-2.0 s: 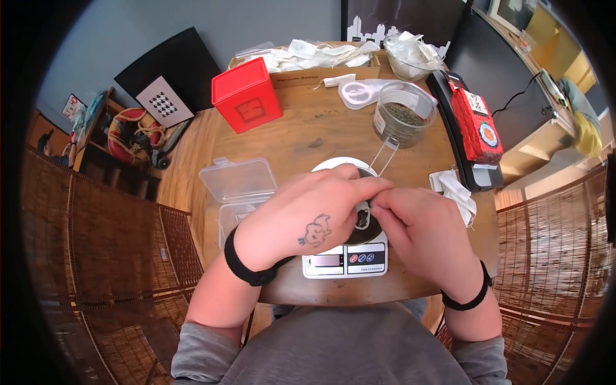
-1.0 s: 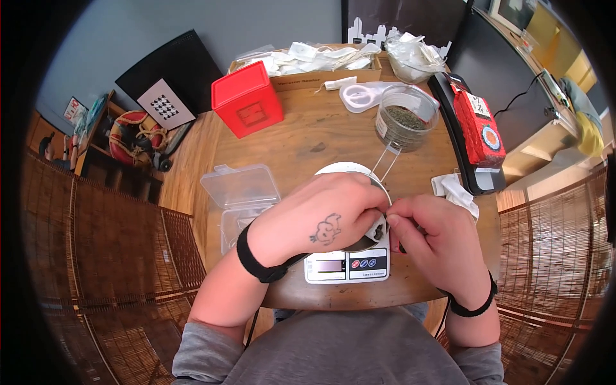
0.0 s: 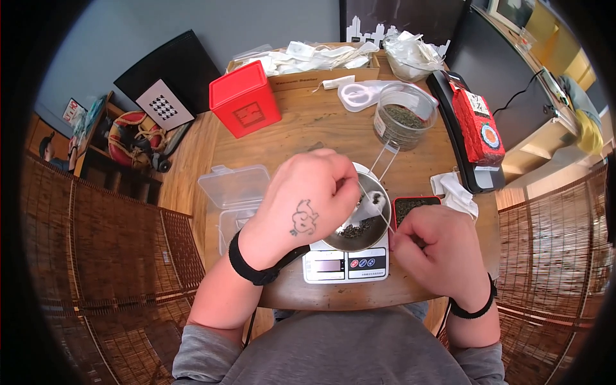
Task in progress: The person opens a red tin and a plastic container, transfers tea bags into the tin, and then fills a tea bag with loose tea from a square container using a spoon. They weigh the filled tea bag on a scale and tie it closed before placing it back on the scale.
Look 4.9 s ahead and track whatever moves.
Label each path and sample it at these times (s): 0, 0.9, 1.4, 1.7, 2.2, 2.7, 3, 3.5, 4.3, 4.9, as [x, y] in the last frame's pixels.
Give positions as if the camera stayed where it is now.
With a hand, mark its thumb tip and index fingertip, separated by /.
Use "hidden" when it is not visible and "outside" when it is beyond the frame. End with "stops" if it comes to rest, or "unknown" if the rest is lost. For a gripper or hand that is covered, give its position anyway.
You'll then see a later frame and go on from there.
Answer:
filled white drawstring tea bag: [369, 207] [349, 208] [347, 207] [347, 207] [347, 207] [347, 207] [347, 207] [346, 207] [330, 194] [243, 236]
left hand: [351, 185]/[349, 182] [318, 227]/[322, 216] [295, 282]/[298, 275] [294, 288]/[295, 282] [304, 285]/[307, 280] [315, 286]/[317, 281] [326, 234]/[327, 229] [320, 207]/[326, 195] [301, 193]/[296, 189] [224, 238]/[219, 240]
right hand: [403, 237]/[409, 239] [389, 304]/[383, 289] [379, 292]/[358, 265] [382, 291]/[363, 263] [384, 291]/[372, 262] [383, 288]/[363, 264] [382, 288]/[375, 261] [386, 292]/[382, 276] [396, 297]/[394, 285] [376, 304]/[373, 293]

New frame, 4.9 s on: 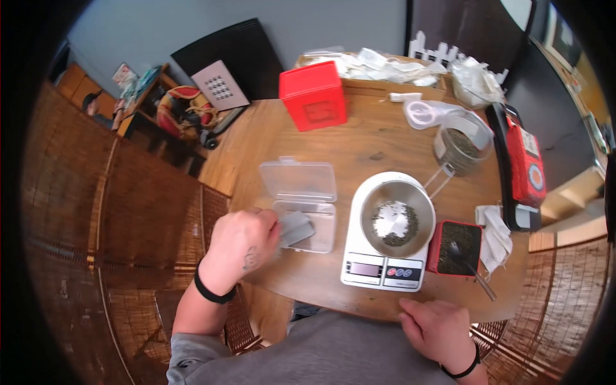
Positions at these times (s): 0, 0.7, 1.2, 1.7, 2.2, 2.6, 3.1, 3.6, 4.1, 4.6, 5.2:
open white drawstring tea bag: [496, 226] [496, 226] [494, 223] [473, 227] [417, 217] [420, 198] [419, 205] [417, 214] [414, 213] [413, 209] [408, 213]
left hand: [275, 226]/[269, 227] [369, 252]/[382, 237] [384, 264]/[387, 251] [404, 254]/[403, 249] [414, 256]/[405, 239] [422, 217]/[414, 212] [407, 211]/[398, 208] [408, 225]/[401, 221] [402, 220]/[398, 217] [405, 217]/[400, 214] [398, 211]/[390, 206]
right hand: [405, 317]/[405, 306] [520, 286]/[527, 272] [510, 239]/[508, 233] [490, 248]/[488, 243] [428, 236]/[428, 239] [434, 216]/[434, 218] [437, 215]/[441, 221] [438, 221]/[441, 220] [462, 223]/[457, 211] [429, 251]/[422, 227] [503, 308]/[507, 297]

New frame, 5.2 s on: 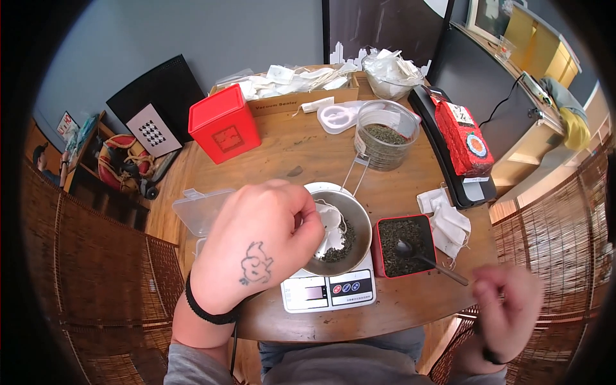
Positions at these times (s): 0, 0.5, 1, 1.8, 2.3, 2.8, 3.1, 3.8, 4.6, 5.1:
open white drawstring tea bag: [329, 219] [330, 221] [332, 223] [337, 224] [337, 225] [341, 227] [345, 230] [346, 231] [347, 237] [348, 237]
metal spoon: [428, 261] [428, 261] [428, 261] [436, 241] [431, 249] [436, 249] [417, 242] [399, 244] [408, 237] [403, 254]
left hand: [309, 219]/[301, 216] [313, 220]/[304, 219] [316, 220]/[308, 220] [319, 220]/[311, 219] [319, 221]/[311, 220] [322, 222]/[315, 224] [329, 226]/[322, 227] [339, 237]/[330, 239] stops
right hand: [478, 291]/[479, 278] [353, 287]/[341, 264] [490, 300]/[491, 299] [449, 258]/[447, 245] [460, 246]/[452, 241] [481, 248]/[470, 243] [475, 239]/[462, 232] [433, 244]/[425, 230] [439, 237]/[434, 229] [432, 260]/[426, 250]

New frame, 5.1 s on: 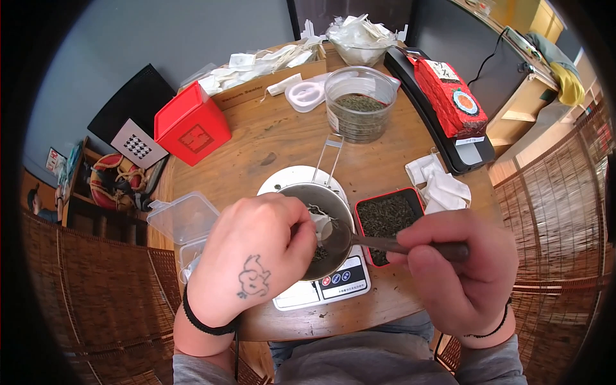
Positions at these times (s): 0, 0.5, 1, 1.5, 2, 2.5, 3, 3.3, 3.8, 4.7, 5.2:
metal spoon: [383, 244] [446, 234] [436, 233] [440, 228] [405, 222] [385, 228] [381, 227] [383, 226] [438, 208] [436, 229] [406, 230]
right hand: [417, 253]/[409, 239] [469, 236]/[466, 232] [469, 218]/[458, 220] [488, 211]/[476, 212] [459, 204]/[441, 200] [419, 224]/[409, 208] [416, 218]/[400, 212] [416, 218]/[404, 212] [479, 217]/[470, 202] [475, 219]/[461, 217] [456, 218]/[437, 211]

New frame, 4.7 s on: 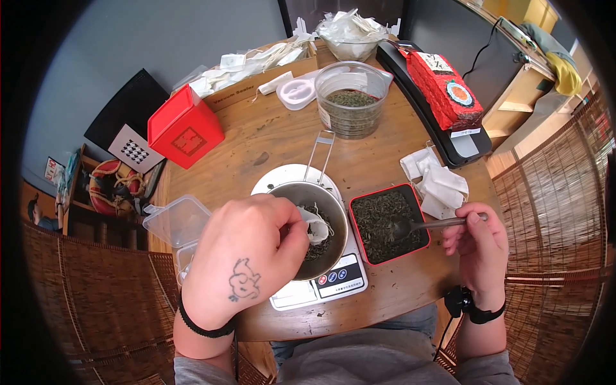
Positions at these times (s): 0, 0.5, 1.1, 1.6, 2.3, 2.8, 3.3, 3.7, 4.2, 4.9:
metal spoon: [433, 224] [400, 227] [377, 230] [358, 240] [436, 209] [423, 229] [430, 227] [421, 226] [383, 226] [359, 233]
right hand: [473, 213]/[459, 211] [452, 213]/[432, 206] [413, 228]/[403, 212] [384, 240]/[380, 230] [470, 218]/[461, 209] [451, 222]/[437, 217] [471, 213]/[458, 212] [475, 211]/[458, 208] [436, 211]/[417, 204] [385, 224]/[375, 219]

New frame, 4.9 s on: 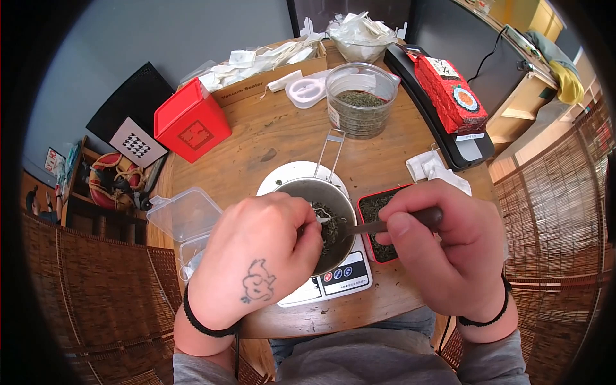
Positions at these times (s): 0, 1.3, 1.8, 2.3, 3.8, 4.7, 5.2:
metal spoon: [373, 227] [435, 209] [423, 229] [431, 230] [376, 232] [426, 233] [428, 228]
left hand: [312, 230]/[303, 230] [291, 215]/[286, 216] [296, 219]/[291, 219] [299, 219]/[294, 219] [307, 228]/[301, 228] stops
right hand: [399, 219]/[389, 214] [465, 208]/[456, 200] [452, 223]/[439, 218] [470, 212]/[457, 213] [391, 240]/[391, 222] [450, 234]/[440, 226] [468, 211]/[454, 213]

